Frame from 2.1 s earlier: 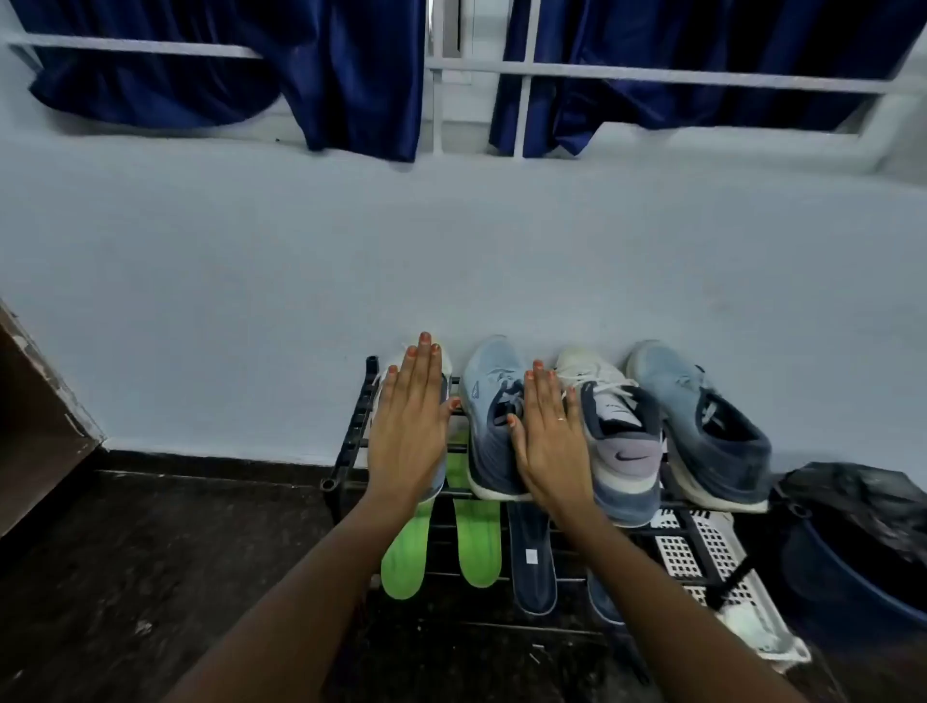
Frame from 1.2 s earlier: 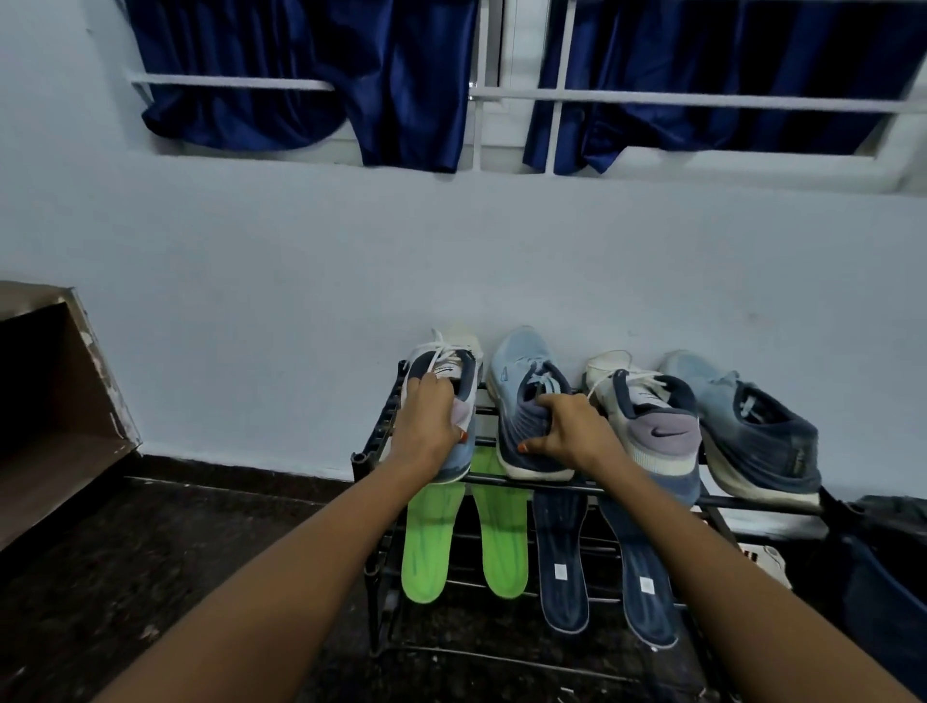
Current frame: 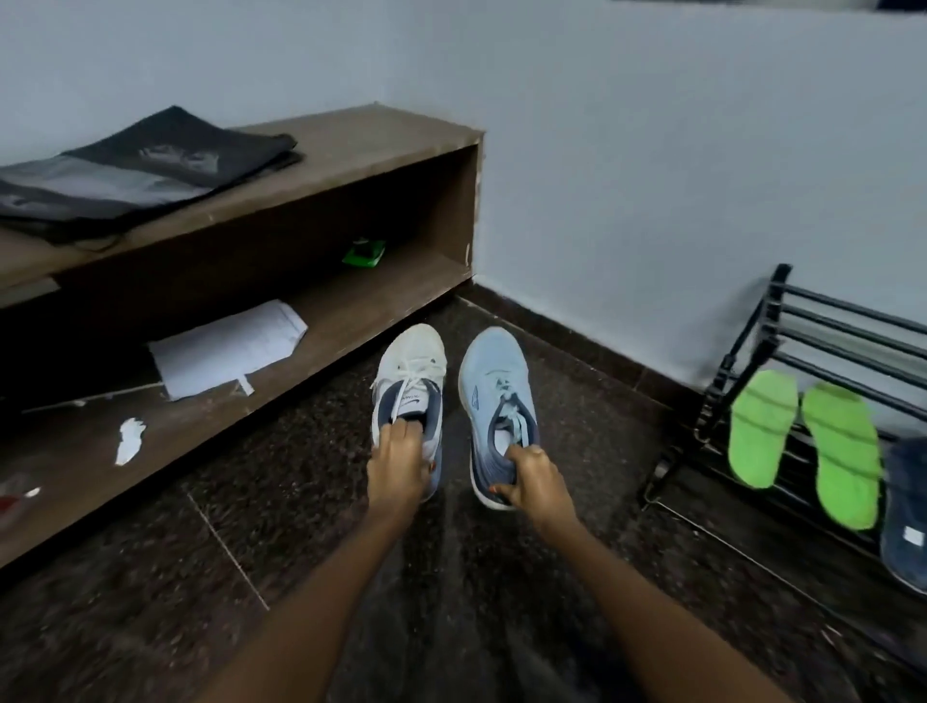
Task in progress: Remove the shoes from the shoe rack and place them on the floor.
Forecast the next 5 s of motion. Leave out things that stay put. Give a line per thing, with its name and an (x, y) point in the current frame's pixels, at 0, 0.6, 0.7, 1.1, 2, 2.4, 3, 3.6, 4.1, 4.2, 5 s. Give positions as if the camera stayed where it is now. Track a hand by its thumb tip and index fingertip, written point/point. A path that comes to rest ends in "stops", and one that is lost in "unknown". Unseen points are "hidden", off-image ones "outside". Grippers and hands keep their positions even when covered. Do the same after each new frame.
white sneaker: (410, 404) (347, 522) (347, 527) (344, 548) (346, 580) stops
light blue sneaker: (497, 412) (432, 501) (429, 513) (435, 521) (449, 519) stops
white sneaker: outside outside outside outside outside outside outside outside (643, 286) (601, 309) (502, 496)
light blue sneaker: outside outside outside outside outside outside outside outside (767, 283) (706, 301) (579, 479)
left hand: (425, 446)/(414, 432) (365, 574)/(353, 544) unknown
right hand: (497, 485)/(513, 473) (437, 570)/(436, 541) (439, 578)/(438, 554) (438, 588)/(444, 538) outside outside outside outside (815, 381)/(842, 341) (747, 390)/(768, 355) (612, 530)/(609, 503)

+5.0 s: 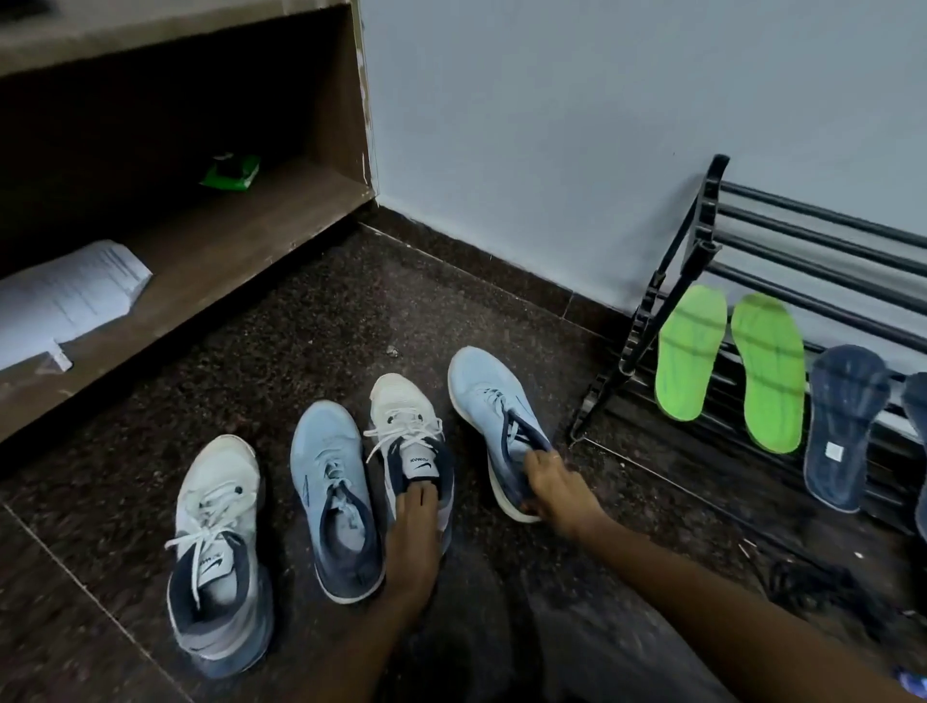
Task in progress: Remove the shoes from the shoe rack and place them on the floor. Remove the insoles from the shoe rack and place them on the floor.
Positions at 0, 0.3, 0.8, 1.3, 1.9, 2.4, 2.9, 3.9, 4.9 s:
white sneaker: (411, 457) (407, 465) (401, 475) (394, 466) stops
light blue sneaker: (498, 426) (488, 447) (488, 450) (480, 442) stops
green insole: (690, 352) (690, 352) (690, 352) (690, 352) (690, 352) (693, 355) (714, 375) (608, 568) (580, 545)
green insole: (771, 373) (771, 373) (771, 373) (771, 373) (771, 373) (777, 376) (784, 391) (696, 606) (715, 613)
left hand: (431, 519)/(434, 490) (433, 528)/(427, 492) (424, 530)/(419, 501) (587, 494)/(567, 455) (720, 418)/(691, 399) (672, 392)/(654, 400) (673, 424)/(658, 418) (558, 629)/(547, 627) (547, 591)/(509, 601)
right hand: (529, 486)/(526, 456) (516, 507)/(511, 476) (508, 500)/(499, 466) (699, 446)/(699, 439) (865, 469)/(857, 468) (790, 423)/(806, 436) (799, 442)/(800, 439) (698, 693)/(711, 695) (704, 669)/(720, 680)

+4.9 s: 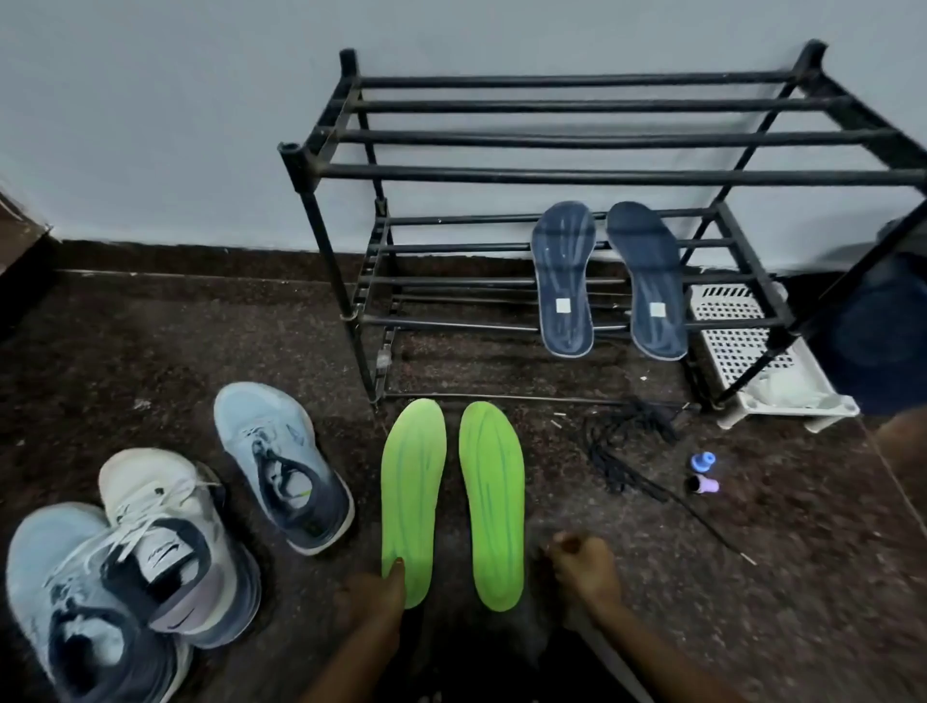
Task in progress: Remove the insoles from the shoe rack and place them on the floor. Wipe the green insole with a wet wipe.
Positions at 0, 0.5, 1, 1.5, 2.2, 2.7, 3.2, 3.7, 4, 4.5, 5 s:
green insole: (411, 500) (464, 510) stops
dark blue insole: (563, 278) (563, 278) (560, 280) (575, 304) (581, 474) (567, 497) stops
dark blue insole: (652, 280) (652, 280) (652, 280) (698, 311) (680, 497) (640, 537) (635, 537) (638, 521) stops
left hand: (403, 559)/(379, 588) (548, 330)/(547, 358) (572, 350)/(565, 342) (589, 352)/(580, 333) (577, 554)/(575, 530) (561, 585)/(557, 575) (553, 598)/(560, 611) (606, 466)/(614, 462) (614, 431)/(624, 429) (623, 430)/(644, 428) (623, 444)/(641, 438)
right hand: (542, 551)/(549, 555) (690, 329)/(693, 351) (662, 342)/(662, 341) (708, 367)/(711, 355) (704, 583)/(708, 577) (653, 632)/(654, 624) (659, 629)/(668, 650) (773, 524)/(770, 555) (798, 446)/(784, 453) (793, 389)/(796, 386) (786, 380)/(786, 385)

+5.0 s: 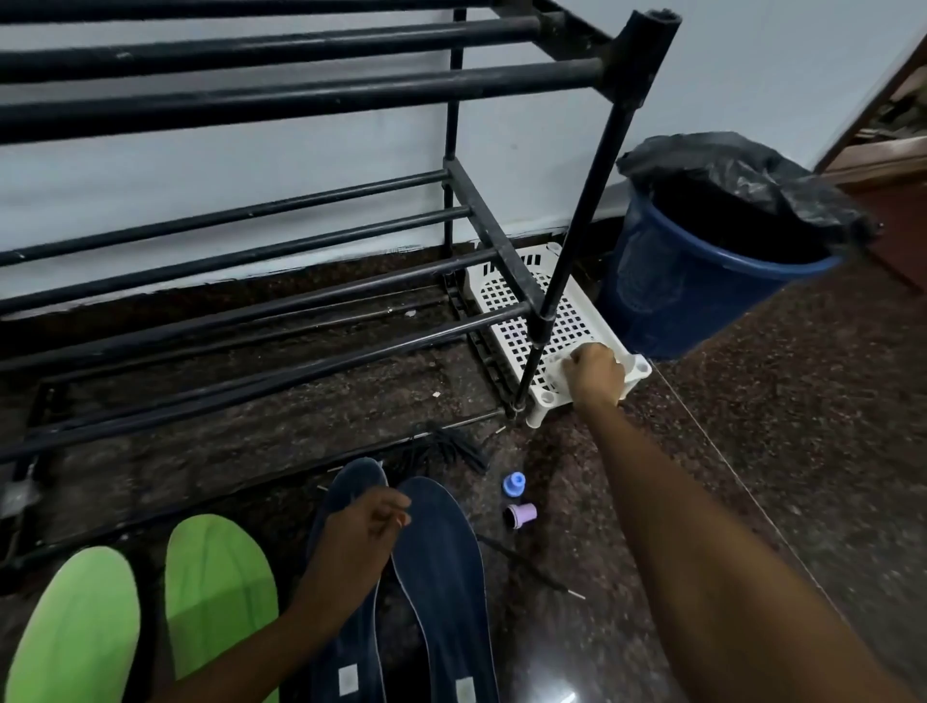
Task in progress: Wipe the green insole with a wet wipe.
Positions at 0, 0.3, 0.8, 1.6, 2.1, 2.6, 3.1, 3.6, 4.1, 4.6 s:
green insole: (75, 632) (75, 632) (75, 632) (75, 632) outside outside outside outside outside outside
white wet wipe: (568, 371) (572, 370) (620, 359) (313, 615) outside outside outside outside outside outside
left hand: (396, 517)/(410, 508) (383, 523)/(398, 514) (345, 538)/(360, 530) outside (71, 695)/(0, 687) (1, 677)/(12, 653) outside outside outside outside
right hand: (577, 356)/(580, 360) (591, 348)/(588, 350) (643, 361)/(640, 356) (308, 651)/(309, 615) outside (113, 684)/(98, 694) outside outside outside outside

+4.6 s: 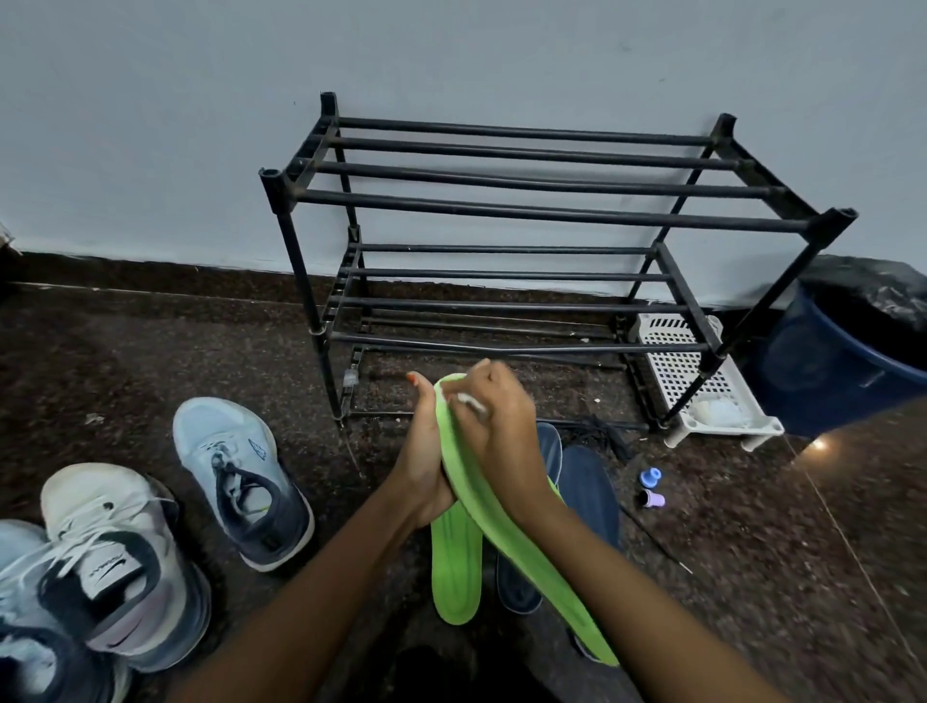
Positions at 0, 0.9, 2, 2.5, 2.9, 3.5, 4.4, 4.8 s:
green insole: (507, 529) (570, 436) (579, 413) (580, 405) (577, 425) (593, 465) (590, 439) (578, 416)
white wet wipe: (465, 400) (538, 221) (552, 246) (558, 311) (575, 325) (585, 339) (568, 335) (527, 318)
left hand: (420, 367)/(497, 376) (419, 121)/(563, 153) (479, 200)/(598, 246) (450, 193)/(574, 203) (467, 195)/(591, 212) (483, 199)/(602, 221) (518, 178)/(602, 251) (475, 194)/(563, 242)
right hand: (451, 398)/(441, 392) (512, 209)/(484, 185) (532, 239)/(511, 227) (529, 308)/(514, 294) (536, 316)/(523, 297) (557, 328)/(534, 315) (533, 324)/(517, 310) (509, 312)/(489, 294)

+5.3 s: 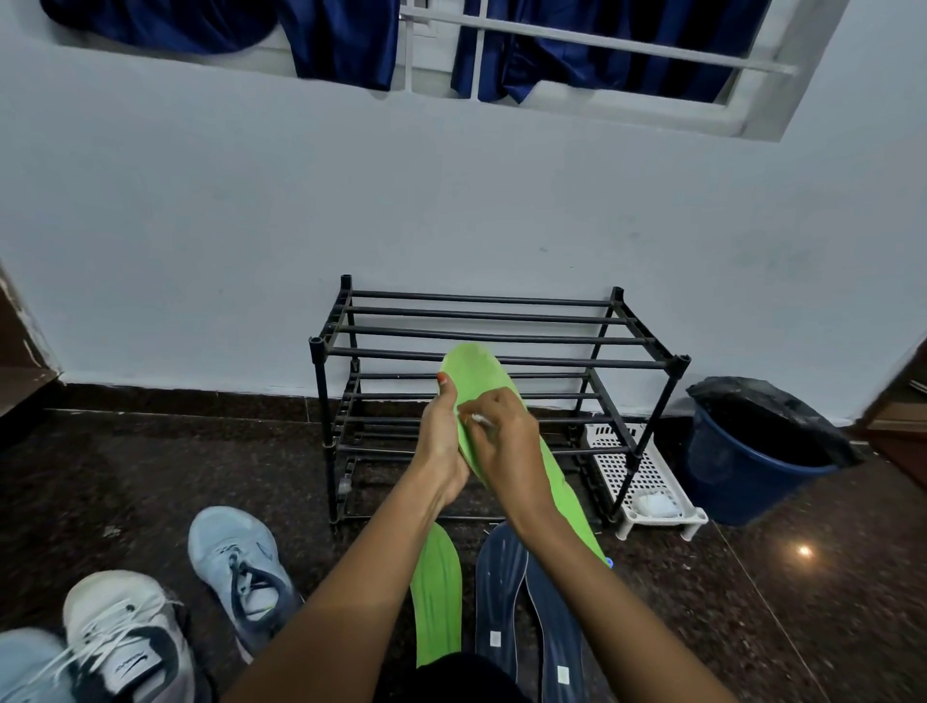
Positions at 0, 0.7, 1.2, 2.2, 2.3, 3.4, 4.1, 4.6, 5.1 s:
green insole: (521, 459) (537, 463) (570, 474) (521, 464) (529, 463) (540, 466) (518, 463) (519, 455) (505, 455)
white wet wipe: (479, 419) (485, 416) (504, 379) (486, 432) (490, 428) (504, 397) (482, 433) (500, 413) (495, 405)
left hand: (447, 372)/(495, 389) (448, 372)/(496, 384) (458, 380)/(494, 386) (441, 378)/(469, 388) (443, 379)/(472, 387) (446, 379)/(473, 383) (438, 377)/(466, 383) (443, 376)/(473, 383) (446, 371)/(483, 376)
right hand: (473, 418)/(459, 409) (478, 413)/(465, 405) (496, 376)/(487, 369) (478, 429)/(466, 419) (482, 428)/(469, 419) (498, 395)/(490, 386) (474, 432)/(459, 424) (484, 409)/(481, 403) (482, 399)/(475, 392)

